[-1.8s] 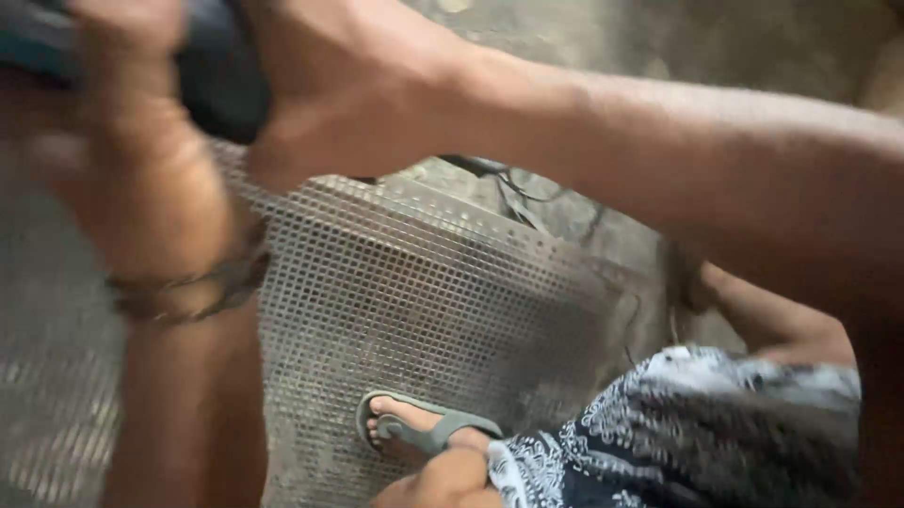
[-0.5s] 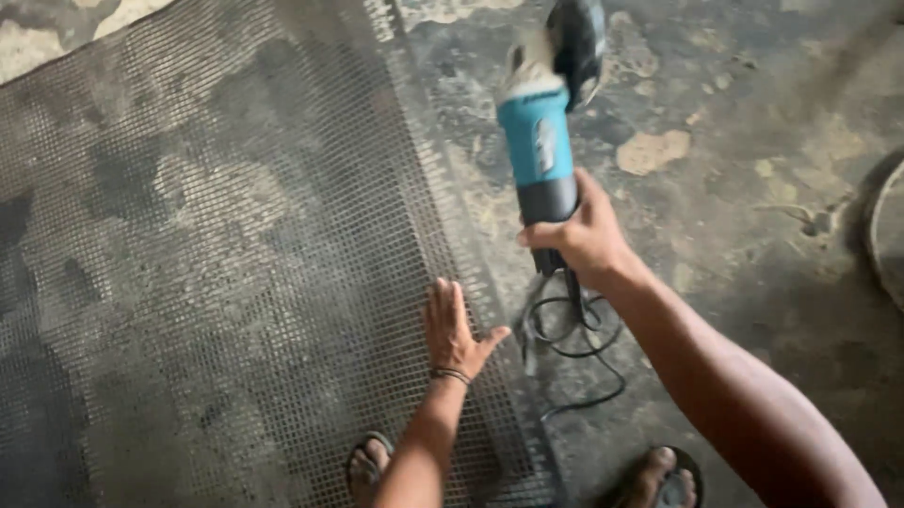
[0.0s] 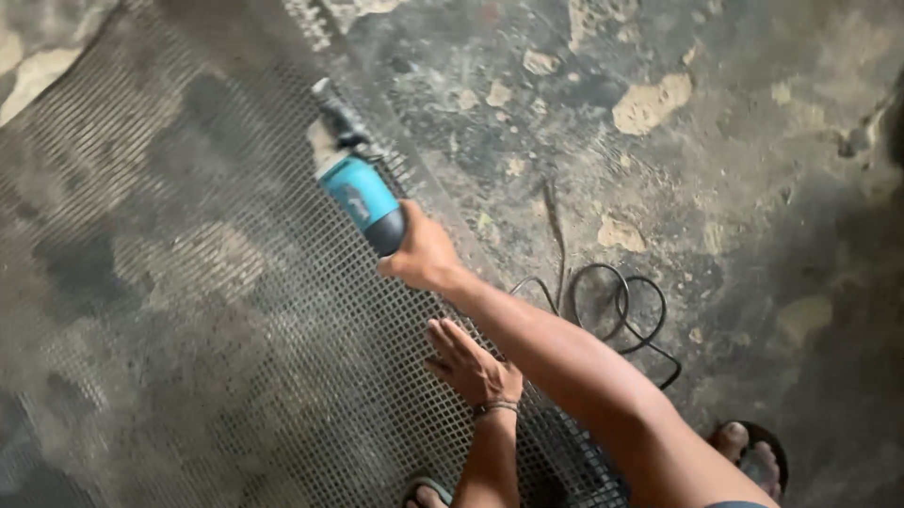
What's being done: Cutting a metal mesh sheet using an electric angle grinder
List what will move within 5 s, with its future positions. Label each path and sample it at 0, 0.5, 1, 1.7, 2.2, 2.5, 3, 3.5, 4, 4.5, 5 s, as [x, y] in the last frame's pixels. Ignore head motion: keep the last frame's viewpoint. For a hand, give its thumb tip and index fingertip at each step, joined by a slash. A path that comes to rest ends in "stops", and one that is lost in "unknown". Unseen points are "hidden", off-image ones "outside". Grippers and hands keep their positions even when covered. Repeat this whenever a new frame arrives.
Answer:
teal angle grinder: [356, 186] [350, 162] [354, 159] [357, 161] [365, 169] [367, 174] [373, 183] [379, 194] [388, 206] [386, 219] [395, 231]
left hand: [504, 333]/[446, 320] [507, 338]/[444, 323] [506, 342]/[444, 327] [509, 349]/[443, 331] [498, 349]/[441, 334] [507, 349]/[443, 333] [497, 346]/[443, 334] [498, 343]/[444, 331] [492, 346]/[440, 334] [474, 354]/[441, 328] [466, 363]/[437, 335]
right hand: [378, 267]/[390, 208] [377, 241]/[387, 188] [380, 237]/[391, 192] [381, 240]/[393, 191] [388, 246]/[400, 204] [392, 251]/[401, 209] [394, 261]/[412, 211] [403, 271]/[413, 226] [409, 285]/[422, 236] [398, 293]/[416, 253] [412, 304]/[428, 264]

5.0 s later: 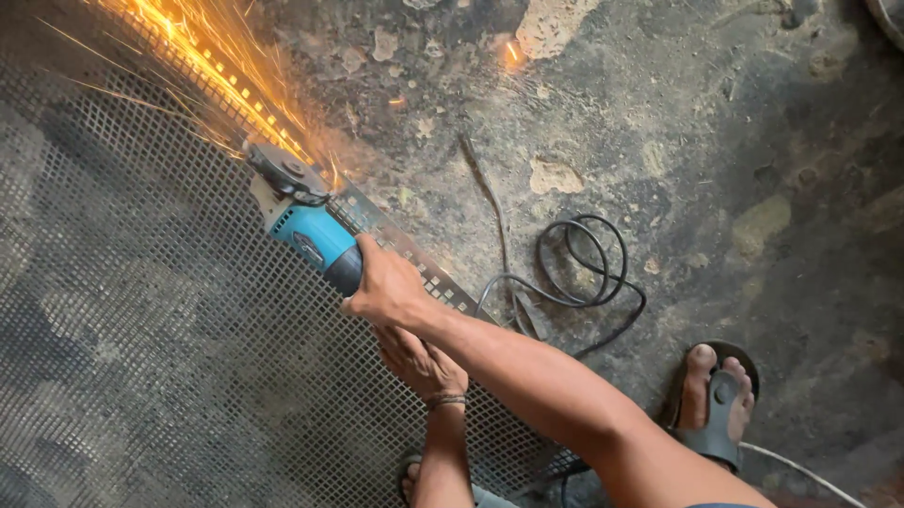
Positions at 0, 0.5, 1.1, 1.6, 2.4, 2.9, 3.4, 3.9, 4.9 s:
teal angle grinder: [307, 229] [319, 241] [333, 254] [346, 265] [359, 283] [367, 293] [360, 245] [526, 128] [549, 123]
metal mesh sheet: [153, 277] [153, 277] [153, 277] [153, 277] [153, 277] [153, 277] [153, 277] [261, 399] [249, 364]
left hand: [427, 339]/[391, 319] [424, 343]/[395, 320] [420, 339]/[393, 320] [423, 339]/[396, 317] [416, 376]/[383, 353] [441, 337]/[403, 312] [488, 365]/[432, 330] [562, 436]/[531, 389] [537, 387]/[508, 342]
right hand: [345, 302]/[356, 253] [353, 317]/[363, 263] [374, 329]/[380, 275] [387, 338]/[388, 285] [402, 357]/[402, 301] [411, 366]/[411, 309] [427, 338]/[417, 267] [579, 239]/[548, 161] [580, 242]/[577, 175]

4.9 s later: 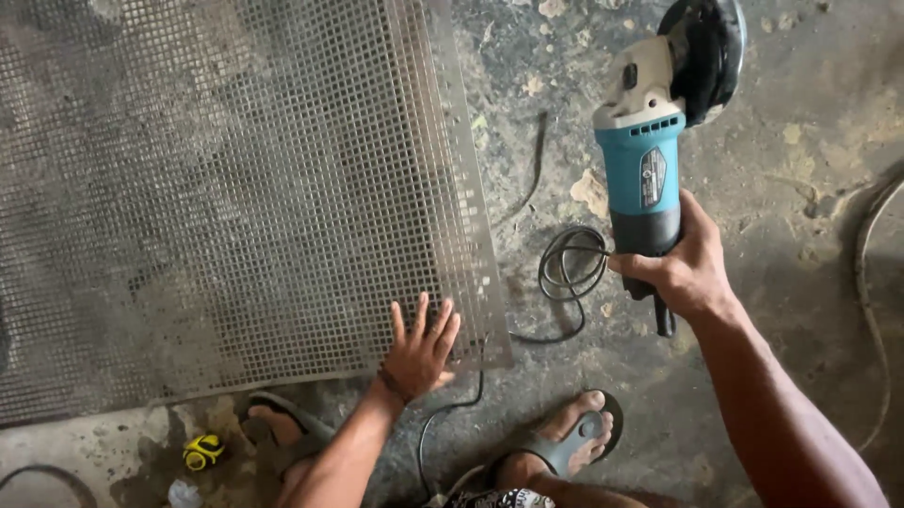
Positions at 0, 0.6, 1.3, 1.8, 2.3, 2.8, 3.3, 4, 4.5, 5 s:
teal angle grinder: [644, 158] [658, 177] [655, 187] [635, 190] [623, 188] [593, 169] [606, 166] [397, 55] [386, 17] [382, 2]
metal mesh sheet: [219, 176] [205, 168] [205, 172] [221, 182] [226, 151] [229, 152] [218, 141] [234, 75] stops
left hand: [446, 372]/[459, 315] [454, 367]/[458, 313] [453, 387]/[441, 329] [464, 349]/[468, 323] [488, 308]/[477, 259] [483, 298]/[477, 243] [478, 288]/[471, 234] [472, 261]/[418, 212] [461, 274]/[408, 226] [453, 276]/[402, 231]
right hand: [596, 261]/[629, 213] [626, 284]/[650, 218] [627, 287]/[646, 232] [615, 288]/[633, 237] [583, 290]/[613, 236] [555, 272]/[594, 227] [562, 266]/[603, 223] [399, 148]/[428, 96] [392, 112]/[418, 65] [385, 96]/[411, 56]

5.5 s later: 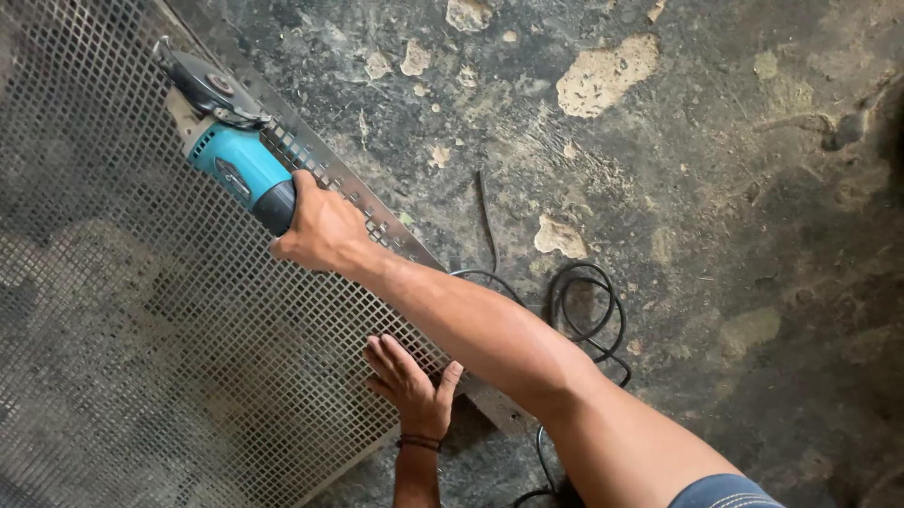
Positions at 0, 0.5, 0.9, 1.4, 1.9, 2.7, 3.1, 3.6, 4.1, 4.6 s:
teal angle grinder: [232, 157] [234, 157] [232, 155] [234, 156] [240, 167] [250, 180] [260, 195] [271, 203] [280, 207] [290, 215]
right hand: [287, 246]/[296, 195] [288, 246]/[297, 194] [285, 246]/[297, 198] [284, 248]/[297, 198] [287, 259]/[304, 210] [300, 271]/[315, 221] [309, 283]/[321, 221] [319, 290]/[334, 235] [331, 293]/[339, 235] [328, 304]/[348, 243]

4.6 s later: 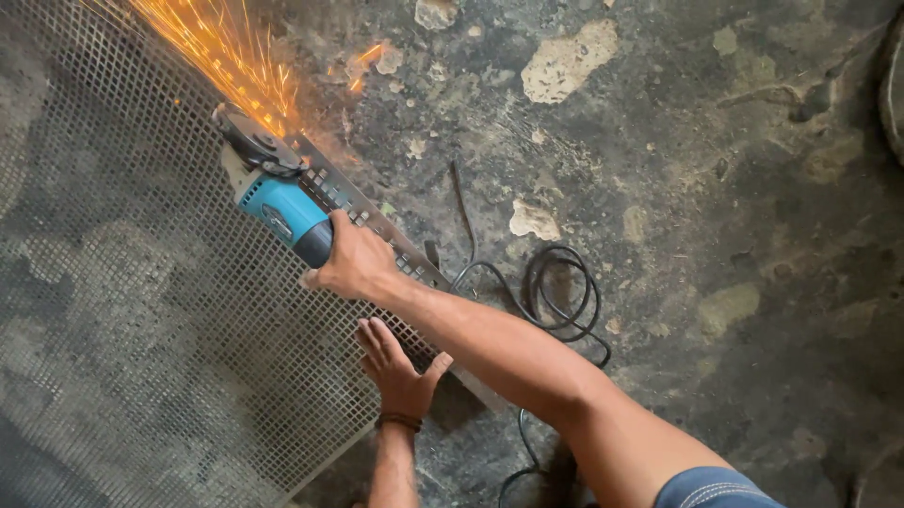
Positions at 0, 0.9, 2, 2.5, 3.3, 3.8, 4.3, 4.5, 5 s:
teal angle grinder: [277, 200] [284, 210] [304, 228] [309, 236] [330, 254] [341, 261] [327, 266] [330, 257] [333, 252]
right hand: [313, 281]/[332, 226] [326, 284]/[342, 239] [341, 301]/[355, 252] [343, 309]/[358, 264] [367, 324]/[378, 271] [376, 332]/[388, 278] [364, 337]/[379, 287] [363, 331]/[375, 275] [368, 325]/[380, 271]

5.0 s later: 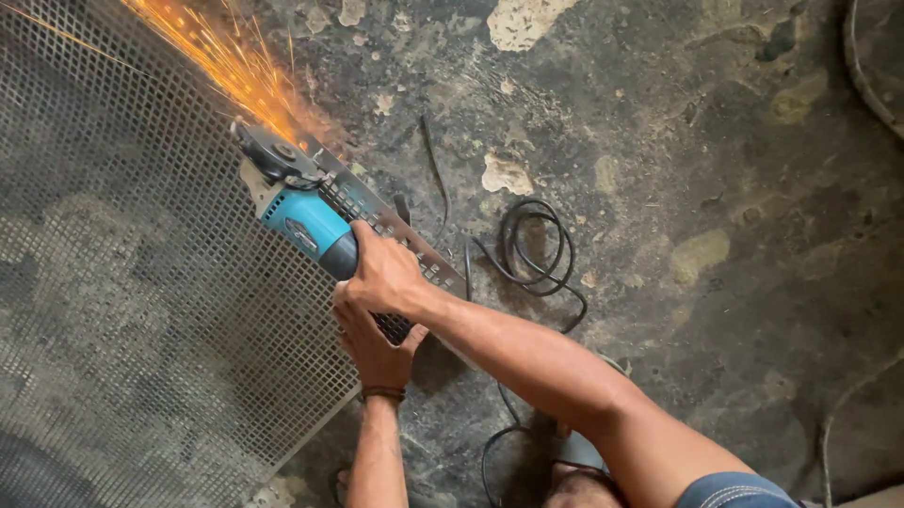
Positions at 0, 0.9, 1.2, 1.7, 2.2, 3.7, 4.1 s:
teal angle grinder: [299, 214] [317, 232] [315, 230] [321, 234] [329, 240] [360, 266] [370, 276]
left hand: [429, 324]/[350, 294] [423, 331]/[350, 295] [421, 331]/[349, 295] [421, 332]/[350, 296] [419, 347]/[350, 296] [406, 343]/[352, 294] [409, 345]/[349, 293]
right hand: [339, 288]/[351, 236] [358, 303]/[370, 253] [350, 302]/[366, 252] [356, 306]/[371, 258] [368, 312]/[379, 259] [397, 337]/[406, 283] [406, 353]/[415, 293]

